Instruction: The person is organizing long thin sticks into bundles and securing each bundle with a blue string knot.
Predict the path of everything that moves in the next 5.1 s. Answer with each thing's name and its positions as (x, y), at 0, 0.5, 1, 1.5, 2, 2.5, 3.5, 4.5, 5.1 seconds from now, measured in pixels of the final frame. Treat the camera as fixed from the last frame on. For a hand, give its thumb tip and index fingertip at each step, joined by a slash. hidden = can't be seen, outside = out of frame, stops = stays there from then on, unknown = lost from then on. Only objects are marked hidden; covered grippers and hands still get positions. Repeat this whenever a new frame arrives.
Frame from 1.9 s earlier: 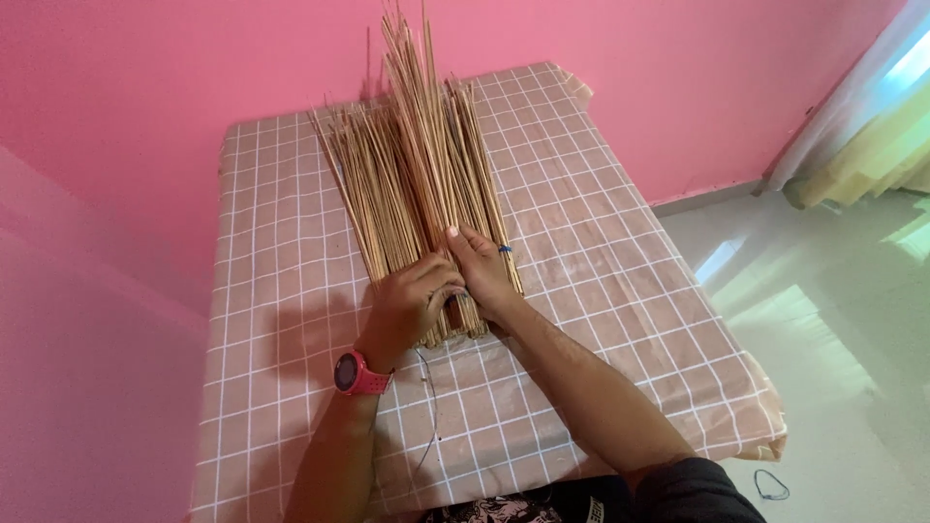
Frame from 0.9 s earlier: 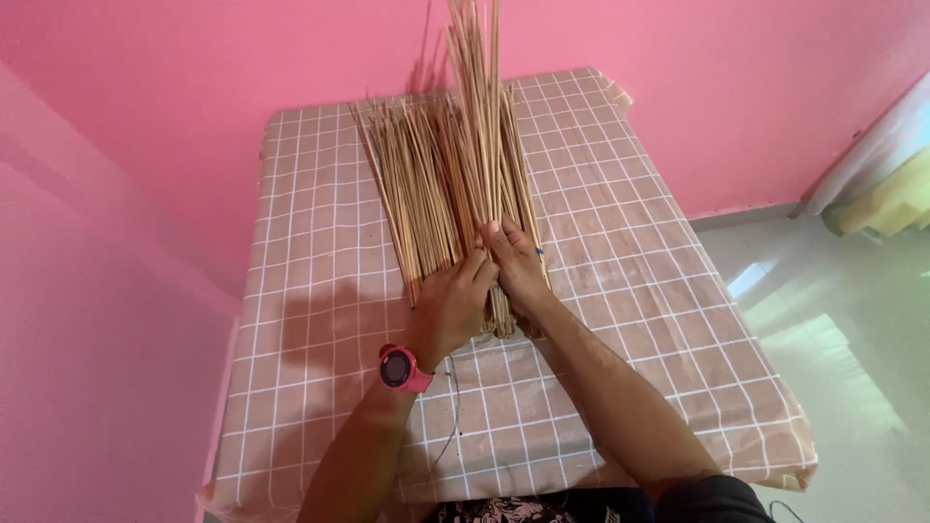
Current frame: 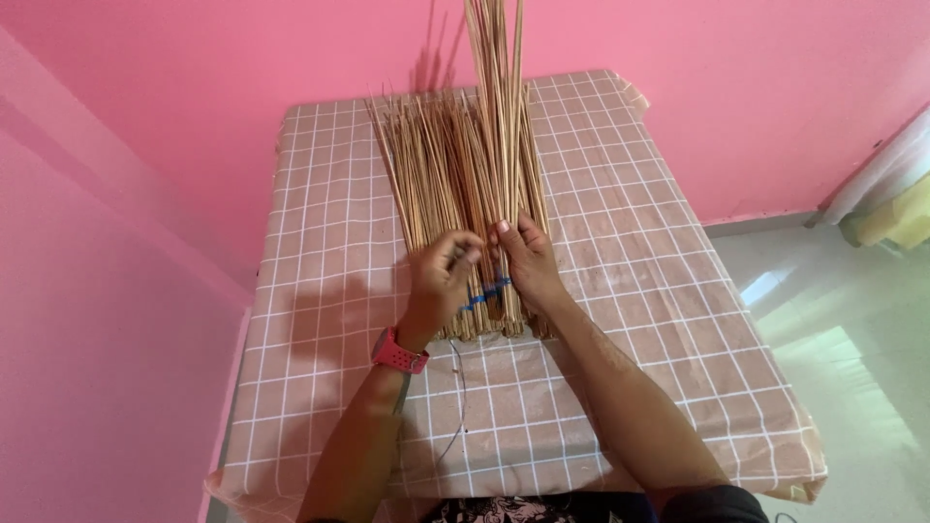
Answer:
bundle of thin sticks: (503, 153) (512, 151) (516, 153) (525, 157) (518, 149) (509, 147) (541, 158) (534, 169) (534, 168)
blue string: (504, 282) (503, 279) (502, 275) (503, 272) (507, 281) (501, 287) (524, 313) (522, 334) (517, 338)
left hand: (479, 248)/(483, 247) (494, 285)/(501, 277) (487, 259)/(480, 266) (479, 259)/(474, 248) (501, 278)/(496, 271) (477, 265)/(493, 274) (509, 319)/(513, 311) (511, 346)/(505, 331) (502, 336)/(493, 344)
right hand: (501, 221)/(492, 229) (509, 219)/(500, 226) (500, 224)/(492, 204) (509, 220)/(494, 202) (502, 222)/(489, 202) (498, 227)/(482, 212) (518, 234)/(504, 201) (518, 252)/(498, 223) (510, 258)/(493, 233)

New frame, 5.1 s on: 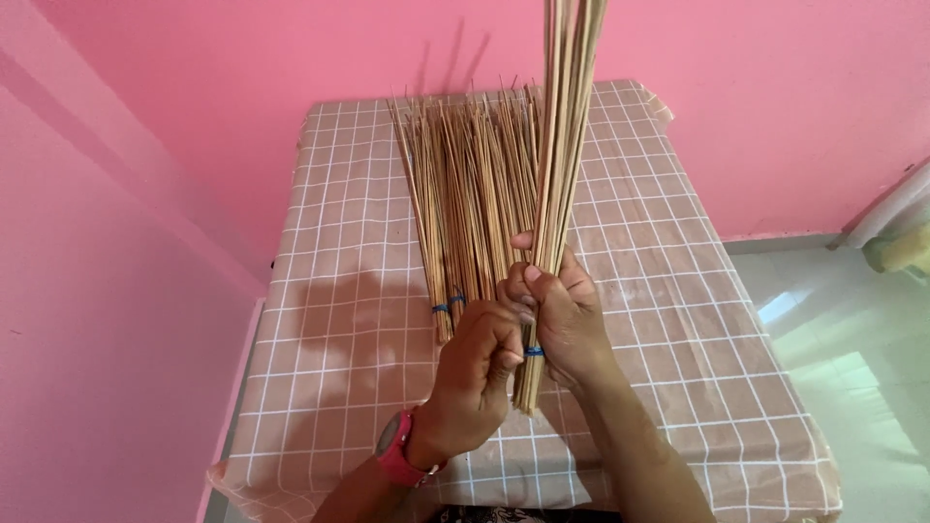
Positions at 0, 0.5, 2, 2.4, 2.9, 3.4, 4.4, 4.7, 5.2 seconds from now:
bundle of thin sticks: (558, 182) (556, 186) (563, 201) (646, 213) (567, 187) (593, 178) (632, 175) (693, 168) (506, 192)
blue string: (533, 352) (541, 356) (544, 399) (659, 418) (544, 356) (532, 348) (508, 374) (566, 342) (478, 346)
left hand: (519, 348)/(508, 355) (381, 339)/(383, 340) (528, 427)/(526, 418) (456, 402)/(446, 405) (517, 356)/(507, 318) (507, 355)/(513, 347) (509, 384)/(498, 381) (464, 362)/(453, 362) (476, 327)/(468, 320)
right hand: (529, 270)/(514, 244) (538, 275)/(524, 249) (555, 273)/(526, 280) (641, 289)/(610, 308) (570, 239)/(541, 264) (566, 241)/(539, 259) (570, 238)/(550, 253) (635, 226)/(616, 235) (502, 320)/(497, 293)

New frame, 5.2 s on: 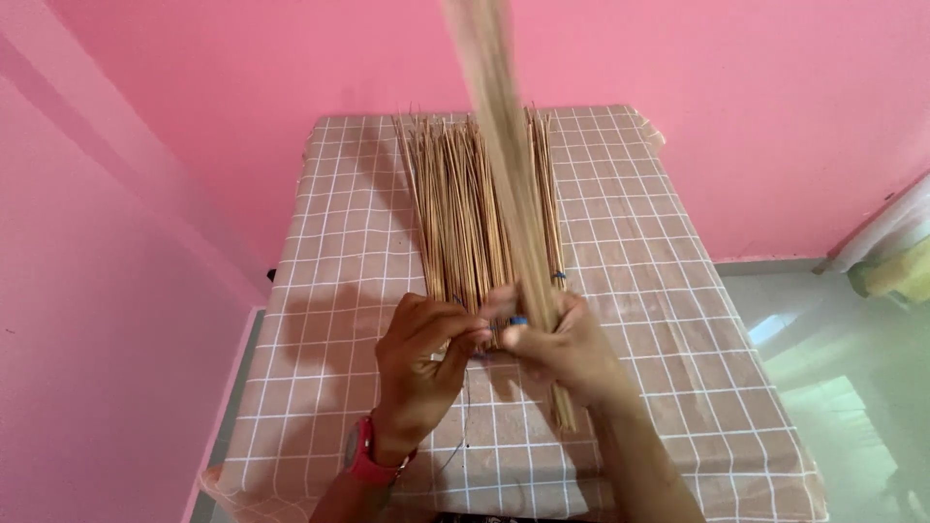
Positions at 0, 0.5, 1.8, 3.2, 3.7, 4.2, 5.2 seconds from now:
bundle of thin sticks: (516, 203) (463, 223) (651, 301) (603, 237) stops
blue string: (487, 349) (465, 351) (473, 367) (500, 374) (469, 370) (493, 385) (513, 352)
left hand: (485, 330)/(478, 324) (369, 334)/(362, 331) (383, 404)/(343, 348) (445, 386)/(444, 371) (437, 378)/(450, 370) (396, 393)/(419, 374) (295, 394)/(311, 377)
right hand: (509, 325)/(504, 299) (543, 371)/(546, 375) (633, 354)/(632, 353) (548, 308)/(544, 275) (482, 393)/(469, 369) (601, 399)/(581, 392) (582, 360)/(556, 346)

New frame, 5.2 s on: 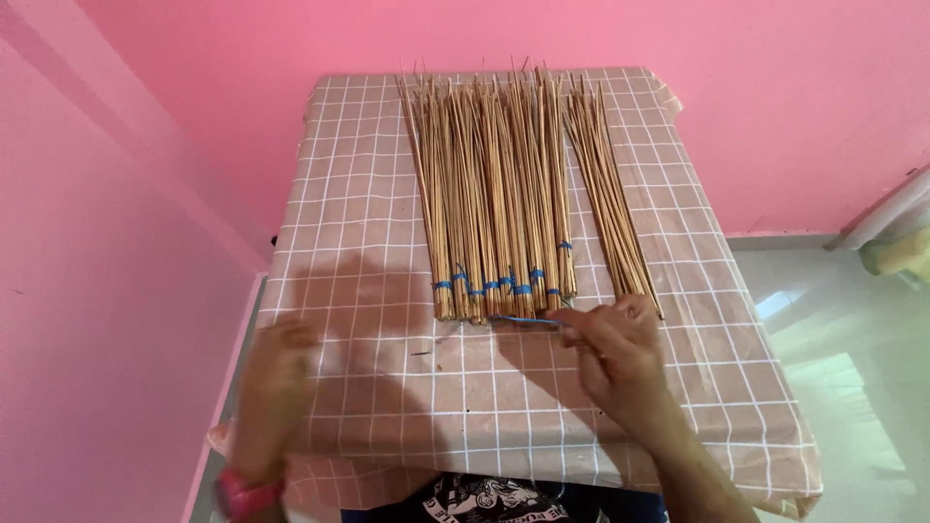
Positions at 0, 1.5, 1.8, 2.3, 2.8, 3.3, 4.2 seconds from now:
blue string: (516, 320) (469, 381) (463, 368) (498, 382) stops
bundle of thin sticks: (433, 203) (433, 203) (436, 201) (417, 184) (560, 135) (554, 149) (572, 145)
blue string: (442, 285) (442, 285) (456, 284) (481, 282) (509, 279) (547, 293) (537, 280)
left hand: (296, 360)/(311, 344) (404, 305)/(404, 301) (451, 254)/(432, 237) (420, 253)/(399, 213) (507, 230)/(516, 202) (540, 299)/(541, 288) (532, 287)/(529, 283)
right hand: (586, 329)/(560, 315) (528, 369)/(517, 350) (496, 378)/(487, 363) (541, 302)/(530, 291) (526, 182)/(514, 169) (554, 191)/(524, 182) (556, 190)/(546, 190)

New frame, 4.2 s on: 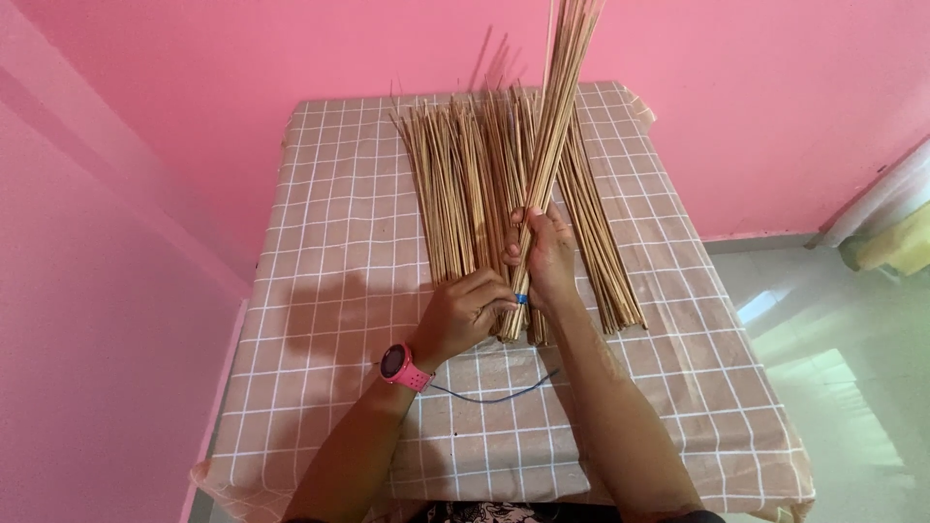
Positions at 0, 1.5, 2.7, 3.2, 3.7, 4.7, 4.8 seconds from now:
bundle of thin sticks: (546, 163) (551, 161) (596, 226) (603, 227) stops
blue string: (519, 298) (515, 331) (479, 277) (481, 262) (502, 245) (489, 247) (471, 252)
left hand: (514, 305)/(511, 301) (520, 308)/(517, 301) (484, 265)/(481, 265) (483, 264)/(483, 259) (468, 264)/(477, 257) (446, 258)/(460, 248) (453, 256)/(464, 249)
right hand: (535, 207)/(525, 207) (538, 207)/(530, 209) (612, 238)/(615, 247) (487, 255)/(477, 237) (538, 237)/(522, 235) (517, 240)/(515, 211) (480, 263)/(472, 240)

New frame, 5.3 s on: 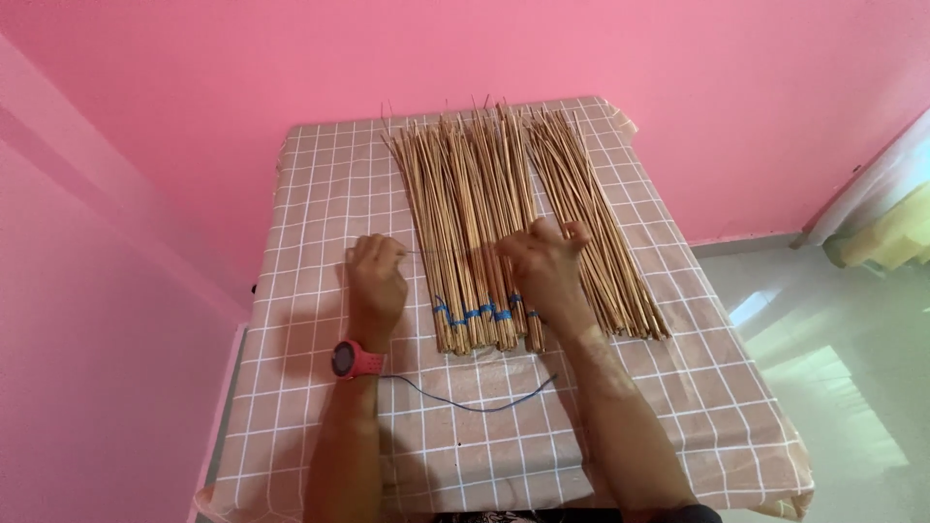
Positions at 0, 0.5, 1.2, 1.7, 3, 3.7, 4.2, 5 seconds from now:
blue string: (474, 410) (474, 410) (474, 410) (456, 398) (466, 399) stops
blue string: (450, 251) (458, 240) (453, 378) (455, 380) (473, 396) stops
bundle of thin sticks: (427, 237) (427, 237) (427, 237) (427, 237) (427, 237) (414, 236) (400, 223) (504, 175)
left hand: (385, 261)/(401, 255) (361, 256)/(370, 249) (361, 386)/(377, 365) (352, 397)/(374, 379) (368, 391)/(378, 372) (433, 274)/(418, 289) (402, 258)/(401, 253) (477, 275)/(473, 250)
right hand: (514, 240)/(496, 250) (549, 218)/(547, 225) (540, 384)/(534, 375) (550, 371)/(524, 364) (613, 346)/(576, 336) (453, 251)/(443, 238) (457, 265)/(449, 247) (490, 222)/(479, 221)

